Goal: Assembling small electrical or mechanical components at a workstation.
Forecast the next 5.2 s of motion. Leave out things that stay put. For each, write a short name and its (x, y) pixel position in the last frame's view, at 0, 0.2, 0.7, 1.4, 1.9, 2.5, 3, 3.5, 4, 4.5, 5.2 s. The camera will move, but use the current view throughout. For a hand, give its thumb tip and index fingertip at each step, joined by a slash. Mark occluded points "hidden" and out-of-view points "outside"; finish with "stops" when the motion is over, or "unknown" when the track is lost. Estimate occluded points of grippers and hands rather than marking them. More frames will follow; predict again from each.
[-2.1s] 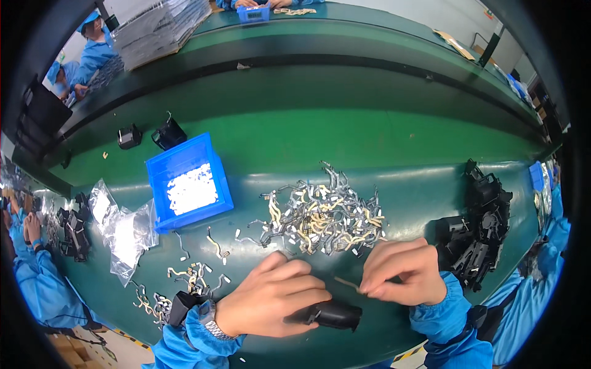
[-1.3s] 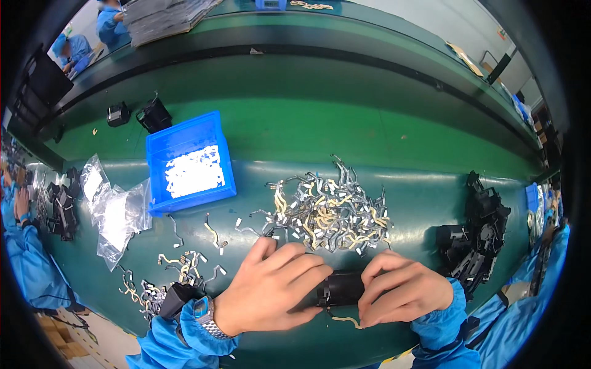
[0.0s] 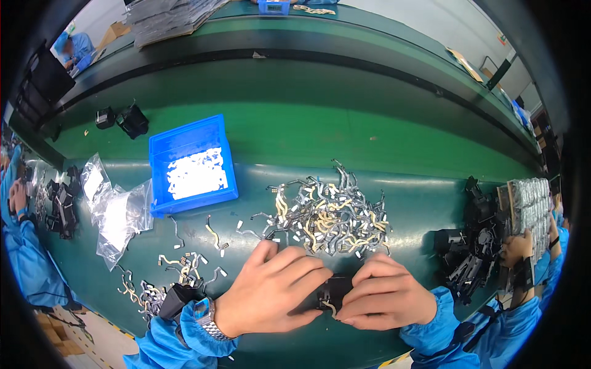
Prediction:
black hinged plastic housing: (331, 292) (331, 291) (332, 291) (342, 296) (340, 295) (341, 275) (337, 268) (334, 264) stops
left hand: (315, 309)/(327, 277) (316, 310)/(327, 277) (313, 301)/(314, 294) (307, 292)/(309, 287) (307, 284)/(309, 278) (321, 308)/(327, 294) (323, 306)/(326, 294) (323, 300)/(327, 290) stops
right hand: (345, 321)/(340, 315) (335, 316)/(333, 309) (336, 313)/(334, 301) (333, 310)/(324, 275) (333, 312)/(323, 275) (335, 314)/(334, 295) (334, 307)/(342, 301) (341, 298)/(349, 294) (340, 291)/(349, 290) (341, 290)/(348, 284) (342, 300)/(341, 290)

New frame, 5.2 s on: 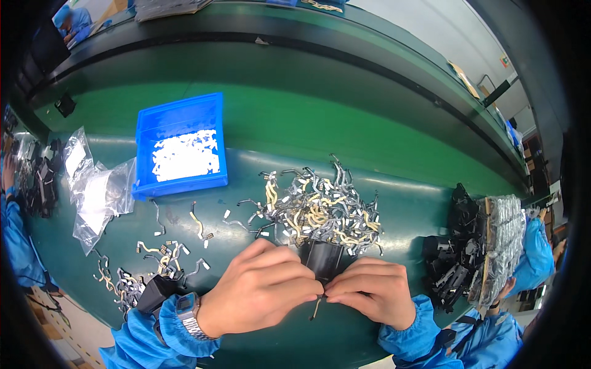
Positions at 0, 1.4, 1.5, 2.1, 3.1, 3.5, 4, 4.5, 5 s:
black hinged plastic housing: (321, 261) (316, 262) (315, 263) (349, 356) (351, 311) (360, 309) (379, 355) (468, 187) (445, 28)
left hand: (306, 299)/(317, 291) (312, 297)/(314, 289) (312, 297)/(314, 290) (314, 297)/(316, 276) (306, 295)/(317, 288) (299, 300)/(305, 290) (311, 311)/(330, 274) (308, 278)/(301, 242) (304, 282)/(313, 256)
right hand: (329, 300)/(329, 290) (328, 303)/(327, 291) (328, 302)/(328, 291) (327, 299)/(338, 291) (317, 297)/(323, 289) (317, 295)/(321, 286) (323, 304)/(333, 271) (337, 204)/(356, 151) (368, 149)/(392, 115)

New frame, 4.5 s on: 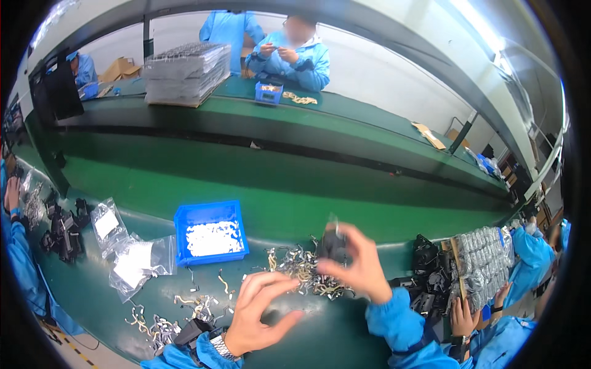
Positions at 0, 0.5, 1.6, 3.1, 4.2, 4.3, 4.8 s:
black hinged plastic housing: (334, 247) (160, 178) stops
black hinged plastic housing: hidden hidden (351, 289) (298, 329) (312, 337) stops
left hand: (302, 311)/(296, 288) (300, 316)/(304, 297) (292, 304)/(300, 289) (296, 330)/(294, 319) (290, 335)/(271, 320) (291, 340)/(268, 322) (303, 325)/(292, 311)
right hand: (317, 266)/(328, 230) (339, 226)/(357, 196) (347, 307)/(343, 264) (382, 365)/(382, 349) (341, 308)/(350, 283) (341, 286)/(346, 272) (325, 304)/(322, 301)

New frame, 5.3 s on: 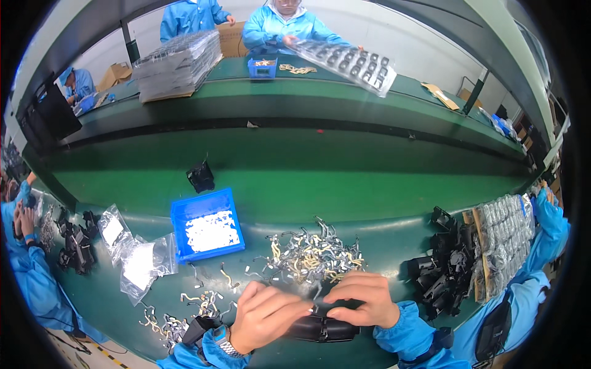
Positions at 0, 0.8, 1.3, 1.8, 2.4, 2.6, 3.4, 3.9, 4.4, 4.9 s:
black hinged plastic housing: (320, 329) (320, 329) (320, 329) (320, 329) (320, 314) (321, 316) (324, 322) stops
short gray connector cable: (317, 295) (306, 303) hidden hidden hidden hidden hidden hidden hidden hidden
short yellow connector cable: hidden hidden hidden hidden hidden hidden (320, 327) (319, 338) (320, 336) (313, 334)
left hand: (304, 312)/(308, 305) (297, 303)/(299, 302) (222, 263)/(238, 232) (294, 297)/(297, 272) (313, 306)/(312, 302) (311, 307)/(312, 297) (306, 333)/(306, 304) (304, 341)/(309, 308) stops
right hand: (324, 310)/(325, 300) (309, 308)/(312, 300) (329, 291)/(331, 289) (319, 305)/(322, 302) (324, 310)/(325, 303) (325, 305)/(327, 301) (336, 334)/(331, 326) (343, 343)/(331, 338) (341, 343)/(331, 339) (330, 343)/(321, 339)

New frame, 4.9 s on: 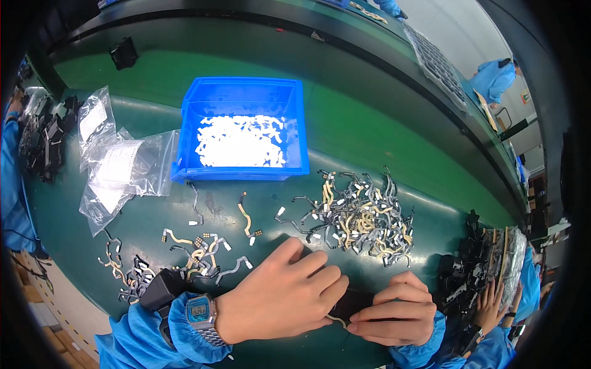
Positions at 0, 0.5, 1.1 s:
black hinged plastic housing: (351, 305) (350, 302) (343, 296)
left hand: (321, 323)/(339, 281) (320, 318)/(338, 279) (312, 310)/(318, 300)
right hand: (354, 334)/(349, 328) (340, 331)/(334, 328) (341, 322)/(338, 314)

